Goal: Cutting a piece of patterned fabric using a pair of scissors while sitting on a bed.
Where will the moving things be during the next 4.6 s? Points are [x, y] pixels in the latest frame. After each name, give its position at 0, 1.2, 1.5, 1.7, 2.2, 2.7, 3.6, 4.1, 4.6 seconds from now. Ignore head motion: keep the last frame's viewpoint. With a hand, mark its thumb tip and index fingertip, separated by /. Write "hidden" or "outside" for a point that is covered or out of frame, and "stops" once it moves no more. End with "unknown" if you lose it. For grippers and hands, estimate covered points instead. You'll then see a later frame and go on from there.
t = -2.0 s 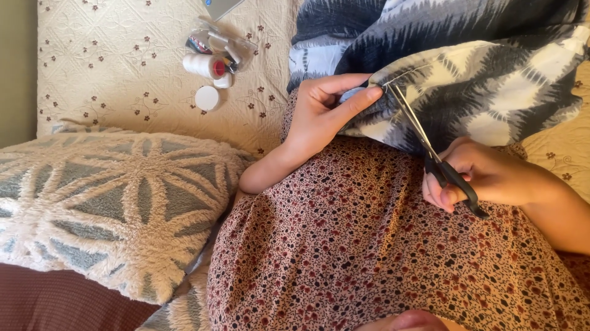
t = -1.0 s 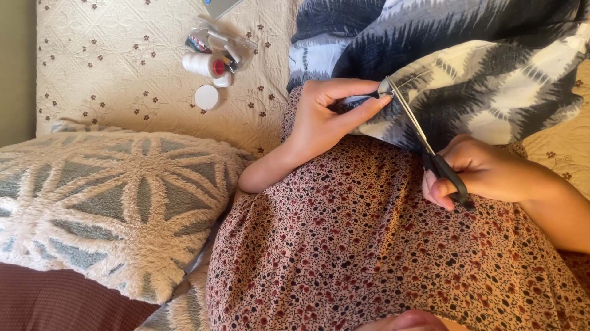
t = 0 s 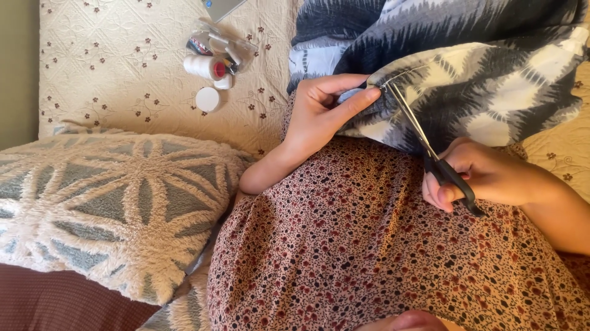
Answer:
left hand: [374, 96]/[379, 81] [375, 96]/[379, 79] [372, 95]/[376, 79] [376, 100]/[381, 86] [372, 95]/[376, 76] [372, 93]/[376, 75] [385, 112]/[392, 94] [368, 90]/[376, 74] [374, 99]/[380, 82]

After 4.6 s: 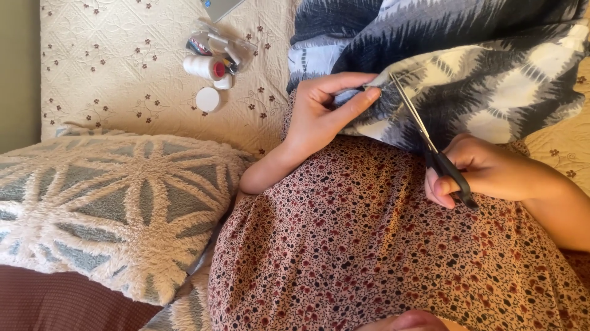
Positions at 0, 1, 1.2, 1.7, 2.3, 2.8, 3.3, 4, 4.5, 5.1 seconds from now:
navy and white patterned fabric: [440, 70] [438, 68] [440, 69] [440, 69] [442, 69] [436, 69] [426, 70] [435, 72] stops
left hand: [373, 97]/[379, 81] [370, 85]/[371, 79] [373, 85]/[371, 82] [377, 93]/[376, 83] [377, 92]/[378, 88] [374, 90]/[385, 88] [371, 87]/[381, 84] [387, 106]/[394, 91] [379, 97]/[389, 85] [372, 87]/[380, 75]
right hand: [433, 191]/[448, 208] [434, 189]/[448, 206] [435, 190]/[448, 208] [428, 190]/[445, 209] [430, 190]/[442, 207] [428, 199]/[441, 208] [426, 205]/[435, 208] [430, 191]/[445, 209] [433, 202]/[445, 209] [437, 196]/[447, 209]

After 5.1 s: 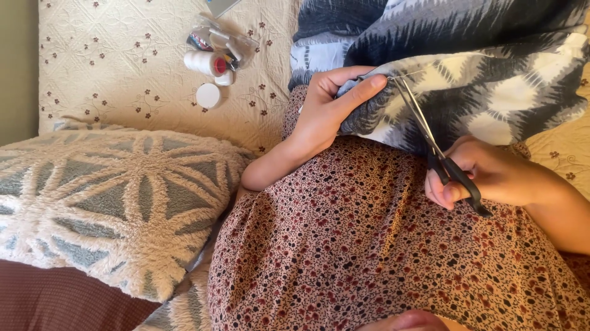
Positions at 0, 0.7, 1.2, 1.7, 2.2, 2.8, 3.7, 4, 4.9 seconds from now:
left hand: [379, 86]/[387, 73] [393, 109]/[398, 99] [379, 91]/[389, 81] [381, 90]/[387, 78] [391, 99]/[396, 89] [377, 84]/[387, 71] [390, 97]/[398, 83] [385, 91]/[397, 84] [388, 97]/[397, 83]

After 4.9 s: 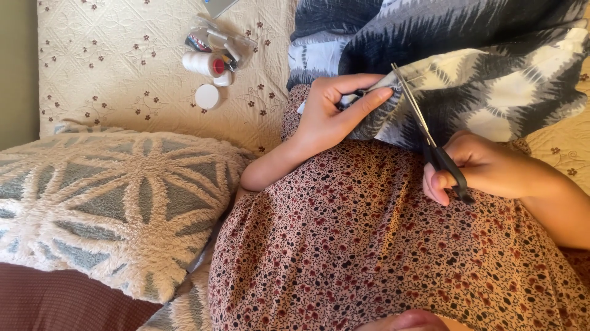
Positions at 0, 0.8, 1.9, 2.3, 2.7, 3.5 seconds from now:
black-handled scissors: [430, 141] [434, 144] [435, 143] [436, 144] [434, 140] [506, 66]
left hand: [385, 95]/[394, 81] [371, 80]/[384, 68] [366, 77]/[378, 63] [374, 86]/[387, 74] [382, 96]/[401, 84] [376, 99]/[395, 82]
right hand: [434, 185]/[443, 205] [436, 188]/[445, 206] [441, 188]/[448, 205] [442, 188]/[449, 205] [435, 185]/[443, 204] [466, 59]/[471, 53]

